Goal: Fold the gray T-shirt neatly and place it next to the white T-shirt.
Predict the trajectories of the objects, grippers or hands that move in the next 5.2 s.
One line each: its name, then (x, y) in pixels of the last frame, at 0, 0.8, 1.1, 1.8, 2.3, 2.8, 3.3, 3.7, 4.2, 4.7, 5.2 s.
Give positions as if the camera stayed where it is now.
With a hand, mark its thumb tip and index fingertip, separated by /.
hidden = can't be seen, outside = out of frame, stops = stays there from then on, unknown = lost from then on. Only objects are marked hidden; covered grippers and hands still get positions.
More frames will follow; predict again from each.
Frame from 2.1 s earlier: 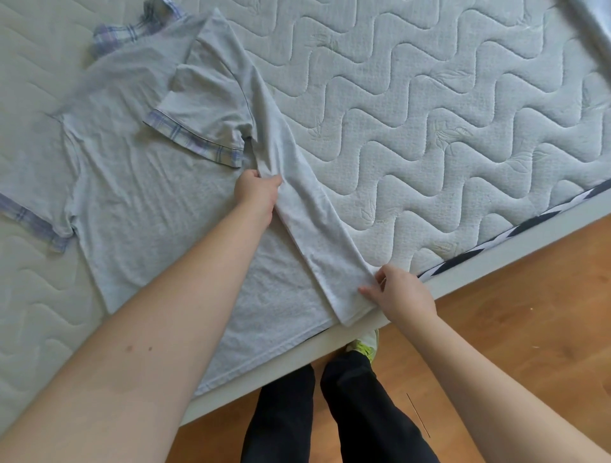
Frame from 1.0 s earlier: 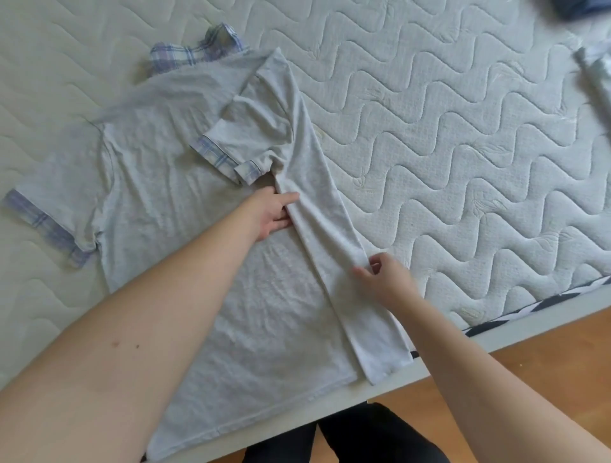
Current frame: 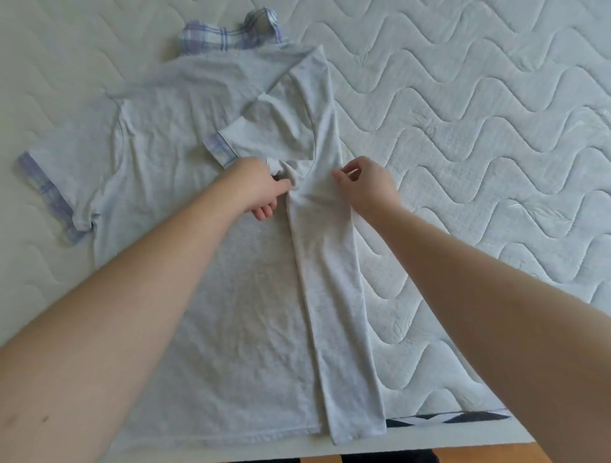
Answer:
gray T-shirt with plaid collar and cuffs: (234, 220) (238, 207) (240, 212) (245, 213) (238, 202) (229, 224) (224, 240) (221, 247) (220, 252) (221, 248) (224, 244)
left hand: (290, 180)/(274, 204) (330, 61)/(318, 65) (328, 47)/(322, 53) (337, 68)/(336, 44) (295, 155)/(285, 160) (327, 288)/(313, 288) (331, 344)/(322, 355) (319, 377)/(316, 383) (317, 376)/(309, 378) (304, 337)/(302, 331) (317, 299)/(309, 294)
right hand: (337, 170)/(343, 171) (331, 156)/(340, 167) (344, 148)/(343, 156) (343, 147)/(349, 152) (331, 166)/(346, 160) (345, 276)/(360, 287) (354, 347)/(367, 352) (347, 389)/(367, 399) (363, 392)/(382, 434) (354, 391)/(371, 419) (359, 359)/(366, 357)

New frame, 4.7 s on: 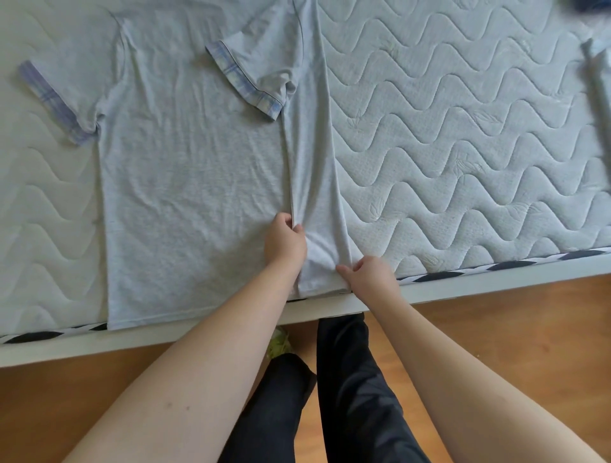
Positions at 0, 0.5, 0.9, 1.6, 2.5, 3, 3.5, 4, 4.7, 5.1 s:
left hand: (297, 223)/(294, 220) (307, 189)/(299, 193) (296, 189)/(290, 184) (292, 141)/(285, 133) (302, 132)/(290, 141) (310, 217)/(301, 223) (313, 267)/(305, 276) (310, 282)/(302, 296) (305, 184)/(299, 170) (281, 113)/(270, 85)
right hand: (341, 264)/(355, 281) (344, 233)/(349, 238) (349, 237)/(366, 253) (333, 136)/(343, 136) (336, 165)/(328, 174) (334, 182)/(325, 185) (345, 242)/(344, 244) (342, 274)/(358, 284) (338, 190)/(347, 173) (327, 154)/(341, 128)

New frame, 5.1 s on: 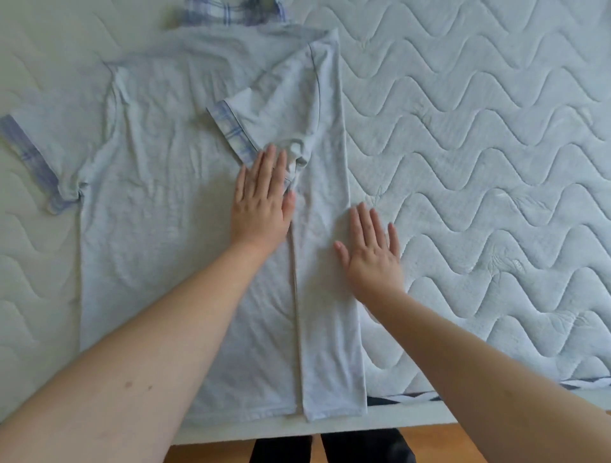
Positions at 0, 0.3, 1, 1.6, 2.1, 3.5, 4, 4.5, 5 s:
left hand: (288, 190)/(277, 156) (279, 186)/(266, 160) (281, 189)/(269, 162) (240, 119)/(228, 131) (302, 137)/(313, 130) (304, 214)/(296, 180) (299, 199)/(300, 174) (73, 180)/(60, 161) (47, 152)/(45, 160)
right hand: (339, 240)/(357, 207) (319, 154)/(328, 121) (310, 70)/(323, 46) (323, 91)/(320, 66) (319, 63)/(309, 54) (320, 180)/(320, 151) (329, 183)/(319, 159) (186, 165)/(175, 143) (131, 111)/(129, 76)

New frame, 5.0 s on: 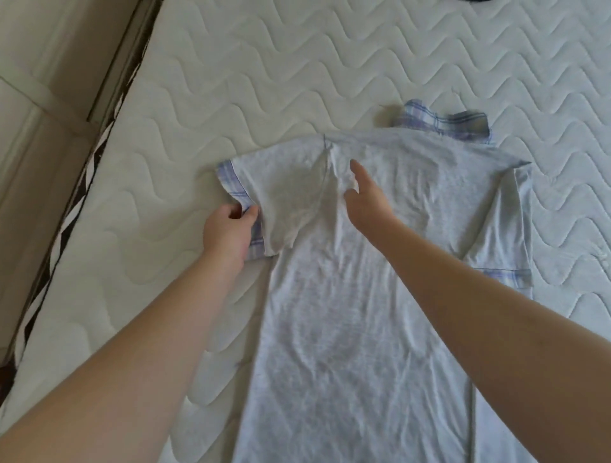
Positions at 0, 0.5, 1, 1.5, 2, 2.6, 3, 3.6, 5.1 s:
gray T-shirt with plaid collar and cuffs: (391, 291) (394, 280) (397, 267) (403, 267) (403, 272) (409, 276) (429, 287) stops
left hand: (254, 204)/(248, 210) (250, 194)/(256, 205) (331, 131)/(328, 121) (330, 117)/(327, 115) (332, 145)/(300, 138) (338, 144)/(334, 146) (454, 150)/(455, 160) (373, 171)/(380, 152) (389, 143)/(367, 124)
right hand: (353, 191)/(354, 158) (339, 171)/(347, 142) (354, 171)/(352, 142) (353, 174)/(359, 142) (347, 177)/(352, 146) (371, 158)/(363, 143) (469, 181)/(435, 183) (462, 206)/(469, 224) (469, 227)/(473, 227)

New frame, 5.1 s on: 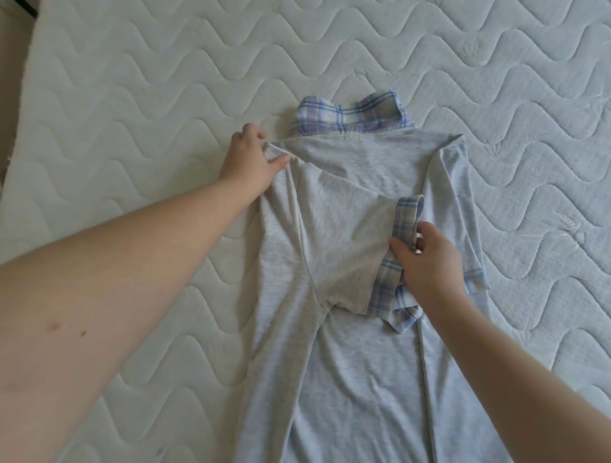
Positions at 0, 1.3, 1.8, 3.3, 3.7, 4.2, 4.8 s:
gray T-shirt with plaid collar and cuffs: (370, 305) (370, 336) (368, 358) (381, 372) (373, 352) (375, 337) (373, 332)
left hand: (288, 157)/(262, 140) (274, 346)/(273, 342) outside/(263, 458) outside (265, 440)/(250, 414) (267, 344)/(256, 332) (268, 279)/(268, 268)
right hand: (393, 237)/(398, 236) (255, 460)/(264, 454) outside outside (329, 434)/(333, 441) (319, 339)/(323, 352) (325, 301)/(330, 314)

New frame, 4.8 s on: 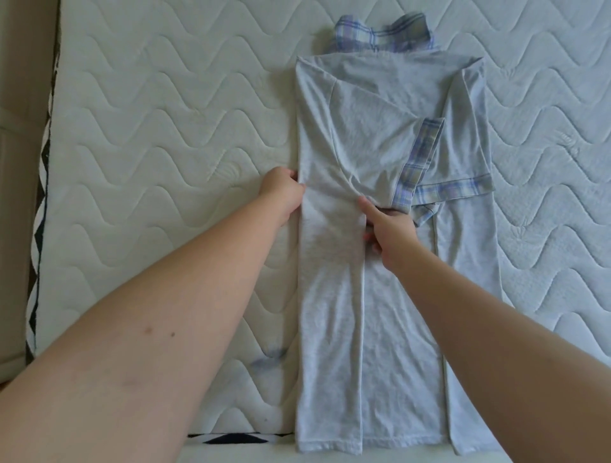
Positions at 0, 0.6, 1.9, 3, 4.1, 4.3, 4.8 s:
gray T-shirt with plaid collar and cuffs: (396, 227) (399, 226) (397, 210) (400, 214) stops
left hand: (304, 188)/(302, 181) (299, 187)/(301, 186) (324, 87)/(299, 63) (340, 150)/(320, 121) (337, 86)/(332, 93) (339, 88)/(331, 90) (338, 160)/(323, 132)
right hand: (358, 197)/(360, 211) (365, 198)/(365, 214) (395, 126)/(411, 114) (422, 134)/(427, 148) (402, 182)/(388, 153) (413, 189)/(405, 160) (415, 198)/(410, 167)

